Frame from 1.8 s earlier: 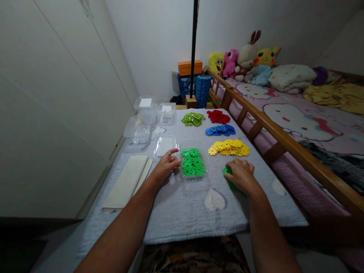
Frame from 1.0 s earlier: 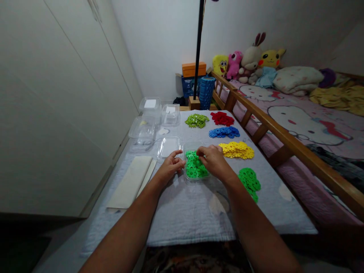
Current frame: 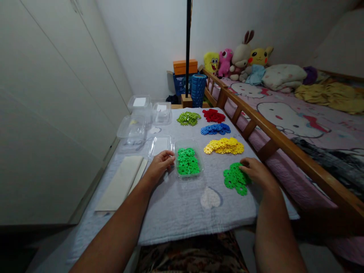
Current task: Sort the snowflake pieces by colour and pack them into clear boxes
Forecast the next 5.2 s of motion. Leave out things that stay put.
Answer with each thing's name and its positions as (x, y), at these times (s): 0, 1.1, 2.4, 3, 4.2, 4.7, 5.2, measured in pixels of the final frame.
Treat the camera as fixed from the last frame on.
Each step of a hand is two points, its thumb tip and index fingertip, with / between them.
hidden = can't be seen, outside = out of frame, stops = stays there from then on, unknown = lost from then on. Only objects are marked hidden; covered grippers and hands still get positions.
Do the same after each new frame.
pile of green snowflake pieces: (236, 178) (225, 171) (218, 170) (217, 173) stops
green snowflake piece: hidden hidden hidden hidden hidden (216, 160) (203, 155)
right hand: (240, 166)/(239, 166) (217, 173)/(219, 164) (227, 166)/(224, 160) (227, 164)/(223, 162) (220, 151)/(218, 153) (216, 159)/(217, 158) (206, 153)/(205, 152)

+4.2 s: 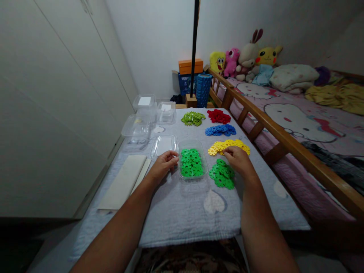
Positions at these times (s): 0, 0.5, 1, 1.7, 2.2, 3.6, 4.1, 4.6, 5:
green snowflake piece: hidden (220, 163) (207, 157) hidden hidden hidden hidden hidden hidden
right hand: (225, 153)/(222, 155) (220, 162)/(221, 160) (210, 155)/(209, 154) (219, 150)/(218, 151) (231, 174)/(230, 171) (204, 148)/(203, 148) (226, 171)/(224, 167) (225, 171)/(226, 169) (228, 173)/(228, 169)

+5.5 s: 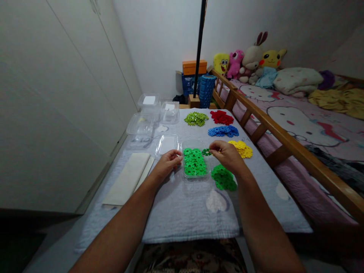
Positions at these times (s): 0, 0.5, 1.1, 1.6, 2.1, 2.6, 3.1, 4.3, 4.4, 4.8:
green snowflake piece: hidden hidden hidden (227, 165) (208, 151) hidden hidden hidden hidden hidden
green snowflake piece: hidden hidden hidden hidden hidden hidden (222, 166) (195, 158) hidden hidden
right hand: (210, 151)/(210, 153) (207, 148)/(205, 148) (228, 170)/(227, 168) (229, 161)/(232, 163) (214, 152)/(214, 152) (203, 154)/(201, 155) (225, 167)/(224, 166) (202, 156)/(201, 155) (203, 155)/(201, 153) (217, 155)/(217, 157)

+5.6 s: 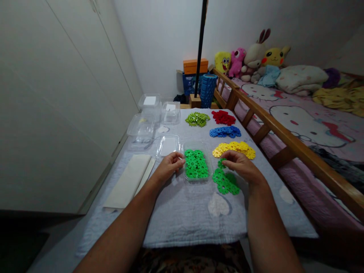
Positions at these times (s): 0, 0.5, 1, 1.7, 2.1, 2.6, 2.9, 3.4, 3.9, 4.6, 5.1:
green snowflake piece: (222, 164) (199, 148) hidden hidden hidden hidden hidden hidden hidden hidden hidden
green snowflake piece: hidden hidden hidden (219, 171) (211, 153) (199, 153) hidden hidden hidden hidden hidden
green snowflake piece: hidden hidden hidden hidden hidden hidden (217, 179) (218, 180) (219, 160) (198, 152) (194, 148)
right hand: (221, 162)/(221, 160) (204, 154)/(200, 149) (219, 158)/(218, 159) (219, 169)/(222, 168) (215, 153)/(216, 152) (213, 153)/(213, 156) (215, 168)/(219, 170) (217, 177)/(218, 175) (218, 157)/(220, 156) (205, 156)/(200, 152) (217, 158)/(216, 158)

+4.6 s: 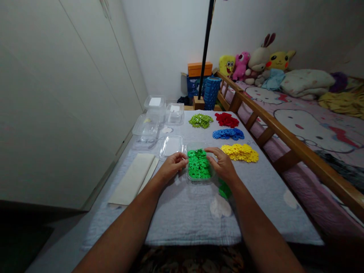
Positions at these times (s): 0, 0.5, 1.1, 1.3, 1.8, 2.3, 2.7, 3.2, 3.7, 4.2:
green snowflake piece: (223, 179) (223, 179) (223, 179) (223, 179) (223, 179) (224, 179) (206, 154) hidden hidden hidden
green snowflake piece: hidden hidden hidden hidden hidden hidden (233, 181) (233, 181) (232, 182) (224, 179)
right hand: (208, 156)/(203, 152) (220, 159)/(219, 159) (202, 156)/(196, 150) (203, 156)/(195, 150) (224, 164)/(220, 163) (227, 177)/(228, 176) (209, 151)/(211, 151) (221, 157)/(220, 157) (233, 180)/(231, 177) (225, 174)/(227, 174)

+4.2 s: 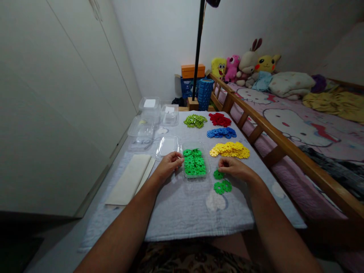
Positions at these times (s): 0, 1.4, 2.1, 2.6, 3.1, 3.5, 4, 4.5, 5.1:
green snowflake piece: (218, 174) (217, 171) (218, 168) (199, 157) hidden hidden hidden hidden hidden
green snowflake piece: (227, 186) (227, 186) (227, 186) (227, 186) (227, 186) (228, 185) (223, 167) (190, 165) hidden
right hand: (219, 170)/(221, 170) (210, 153)/(210, 154) (218, 165)/(222, 165) (206, 156)/(205, 158) (220, 162)/(219, 163) (226, 189)/(225, 183) (222, 168)/(218, 166) (197, 166)/(192, 165) (220, 186)/(219, 183)

